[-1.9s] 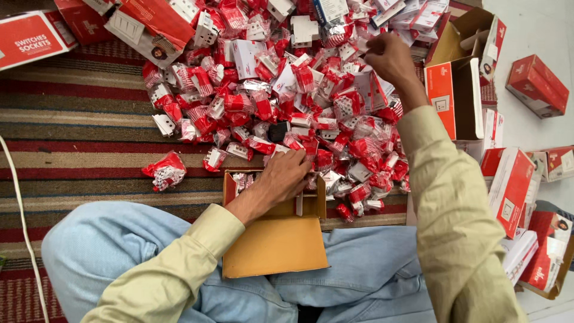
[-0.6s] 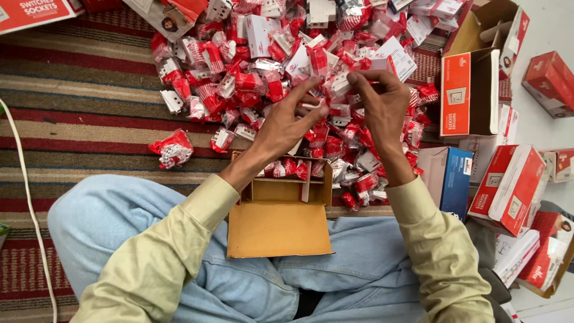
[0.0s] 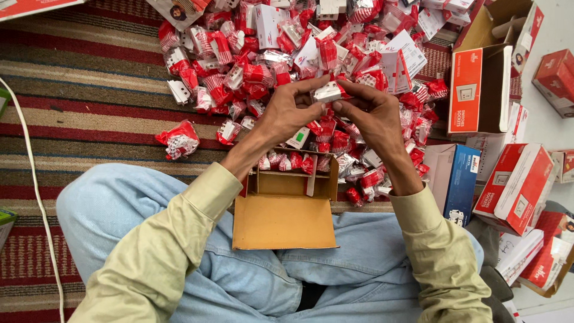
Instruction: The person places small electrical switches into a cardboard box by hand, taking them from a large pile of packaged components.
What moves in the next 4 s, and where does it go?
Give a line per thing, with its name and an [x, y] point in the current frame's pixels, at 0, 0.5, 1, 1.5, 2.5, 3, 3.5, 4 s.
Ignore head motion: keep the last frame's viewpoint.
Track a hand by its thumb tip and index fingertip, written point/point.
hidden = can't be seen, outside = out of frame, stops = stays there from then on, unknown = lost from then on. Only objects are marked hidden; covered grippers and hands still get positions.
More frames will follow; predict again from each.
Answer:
small white switch in red and clear wrapper: [329, 92] [343, 108] [339, 181] [333, 166] [338, 171] [329, 170] [322, 166] [323, 166]
left hand: [321, 108]/[324, 79] [326, 107]/[329, 90] [314, 163]/[329, 176] [307, 151]/[316, 153] [323, 162]/[322, 155] [321, 155]/[329, 156] [321, 159]/[330, 148] [322, 152]/[334, 146]
right hand: [332, 106]/[339, 80] [338, 117]/[347, 96] [333, 186]/[338, 169] [329, 166]/[334, 158] [336, 177]/[332, 160] [332, 182]/[333, 165] [329, 172]/[329, 169] [317, 183]/[326, 173]

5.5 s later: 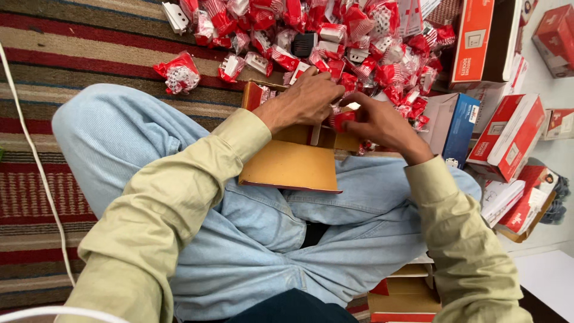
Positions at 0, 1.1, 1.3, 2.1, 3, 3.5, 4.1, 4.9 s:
small white switch in red and clear wrapper: [342, 118] [333, 120] [330, 118] [327, 115] [331, 115] hidden hidden [334, 117]
left hand: [329, 110]/[336, 99] [335, 119]/[328, 111] [316, 112]/[331, 113] [313, 112]/[317, 102] [327, 113]/[325, 101] [335, 117]/[334, 109] [308, 124]/[324, 118] [283, 90]/[269, 83]
right hand: [343, 128]/[339, 105] [343, 115]/[338, 102] [343, 109]/[341, 102] [330, 107]/[335, 99] [339, 114]/[339, 103] [335, 107]/[338, 101] [334, 119]/[341, 103] [329, 117]/[335, 94]

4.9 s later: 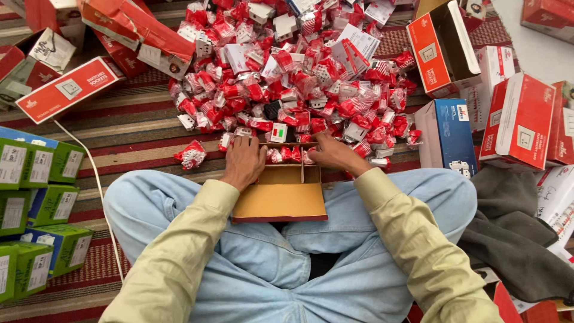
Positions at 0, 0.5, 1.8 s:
left hand: [266, 148]/[256, 146] [272, 150]/[258, 152] [275, 150]/[260, 162]
right hand: [306, 158]/[312, 138] [324, 145]/[329, 137] [314, 52]/[307, 34]

